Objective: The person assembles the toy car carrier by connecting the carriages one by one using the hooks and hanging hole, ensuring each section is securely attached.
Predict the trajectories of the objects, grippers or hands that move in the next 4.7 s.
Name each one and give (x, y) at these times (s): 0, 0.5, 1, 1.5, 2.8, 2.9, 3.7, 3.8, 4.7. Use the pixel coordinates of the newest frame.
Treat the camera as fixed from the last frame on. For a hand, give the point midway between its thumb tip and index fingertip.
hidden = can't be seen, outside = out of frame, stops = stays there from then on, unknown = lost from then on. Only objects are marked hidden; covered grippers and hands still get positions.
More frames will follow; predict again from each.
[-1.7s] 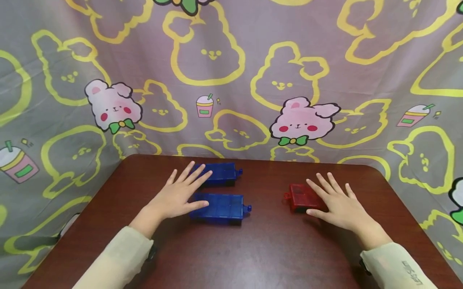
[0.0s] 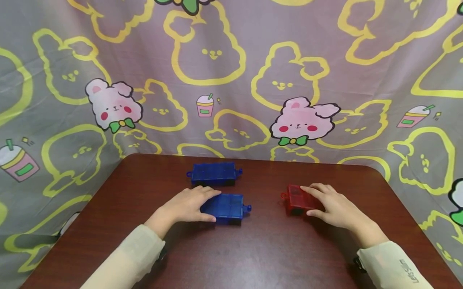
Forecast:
red translucent toy carriage: (313, 200) (306, 201) (297, 203) (286, 205) (283, 209) (285, 208) (294, 209) (295, 209) (302, 207)
blue translucent toy carriage: (216, 209) (216, 208) (217, 208) hidden (220, 207) (222, 207) (231, 208) stops
right hand: (304, 201) (298, 203) (288, 204) (276, 206) (273, 210) (275, 210) (285, 211) (286, 211) (260, 201)

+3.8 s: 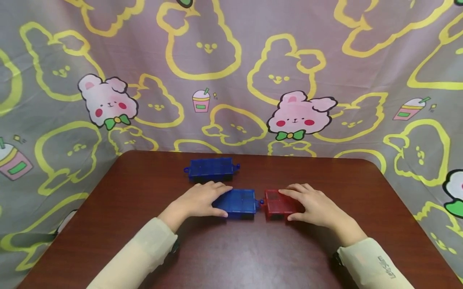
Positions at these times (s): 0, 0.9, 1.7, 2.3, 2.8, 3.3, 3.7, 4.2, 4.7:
blue translucent toy carriage: (211, 169) (211, 168) (212, 168) (211, 168) (207, 169) (199, 170) (189, 175) (180, 186) (173, 196)
left hand: (230, 201) (211, 165) (215, 167) (212, 169) (207, 170) (198, 172) (189, 177) (179, 188) (173, 199)
right hand: (283, 206) (257, 196) (232, 204) (231, 205) (231, 205) (232, 206) (235, 205) stops

